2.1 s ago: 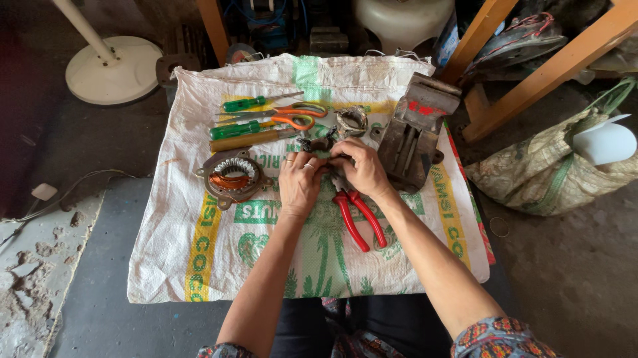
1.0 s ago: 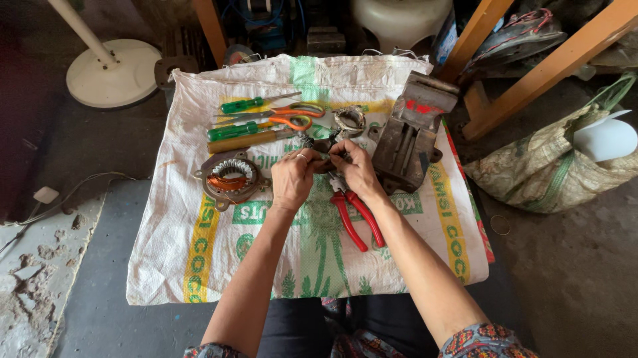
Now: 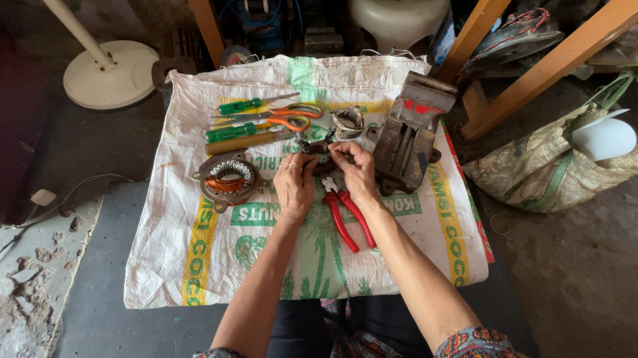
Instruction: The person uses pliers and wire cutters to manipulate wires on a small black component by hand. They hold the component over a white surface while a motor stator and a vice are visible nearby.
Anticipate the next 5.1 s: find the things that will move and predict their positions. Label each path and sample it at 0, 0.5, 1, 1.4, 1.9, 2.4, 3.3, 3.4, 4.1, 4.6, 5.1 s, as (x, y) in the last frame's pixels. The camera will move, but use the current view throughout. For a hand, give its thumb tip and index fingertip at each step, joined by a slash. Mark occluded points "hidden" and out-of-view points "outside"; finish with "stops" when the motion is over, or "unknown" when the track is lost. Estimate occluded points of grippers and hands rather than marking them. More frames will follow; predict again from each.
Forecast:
red-handled pliers: (344, 210) (344, 210) (351, 206) (345, 203) (346, 199) (347, 199) (357, 204) (357, 211) (353, 209) (353, 209) (346, 202)
left hand: (312, 161)/(310, 160) (320, 175)/(312, 156) (321, 171)/(316, 159) (319, 171)/(318, 161) (319, 170)/(318, 162) (320, 170)/(318, 161) (322, 171)/(321, 163) (323, 171)/(321, 163) (315, 164)/(310, 163) (307, 161)/(305, 158) (323, 167)/(319, 160)
right hand: (333, 153)/(333, 152) (329, 180)/(350, 154) (345, 215)/(355, 216) (346, 212)/(337, 208) (340, 204)/(342, 199) (342, 203)/(349, 201) (359, 221)/(364, 218) (357, 229)/(364, 220) (328, 166)/(330, 158) (330, 150)/(332, 147) (334, 192)/(349, 166)

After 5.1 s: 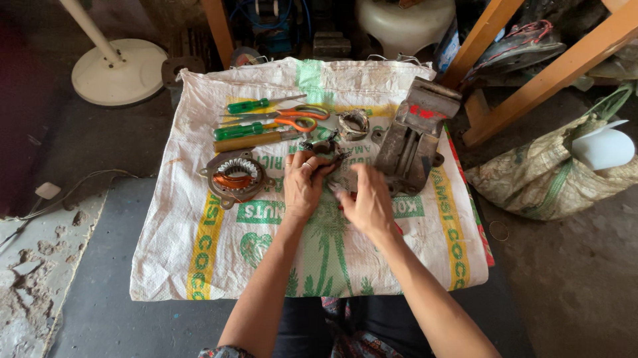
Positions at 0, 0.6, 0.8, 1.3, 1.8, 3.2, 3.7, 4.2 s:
right hand: (340, 192)/(355, 166) (352, 209)/(368, 201) (356, 199)/(356, 208) (358, 211)/(353, 211) (359, 210)/(352, 206) (361, 206)/(352, 201) (357, 207)/(356, 205) (353, 208)/(353, 205)

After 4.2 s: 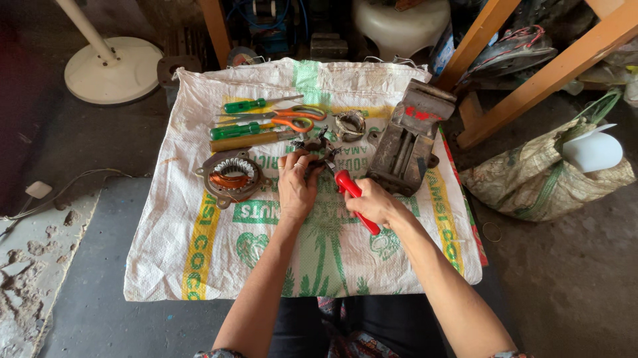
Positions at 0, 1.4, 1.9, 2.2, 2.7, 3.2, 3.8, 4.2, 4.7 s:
right hand: (349, 207)/(350, 204) (337, 207)/(347, 209) (337, 208)/(351, 207) (342, 202)/(348, 206) (354, 210)/(352, 201) (351, 208)/(350, 201) (352, 210)/(352, 199) (345, 204)/(362, 190) (336, 209)/(355, 208)

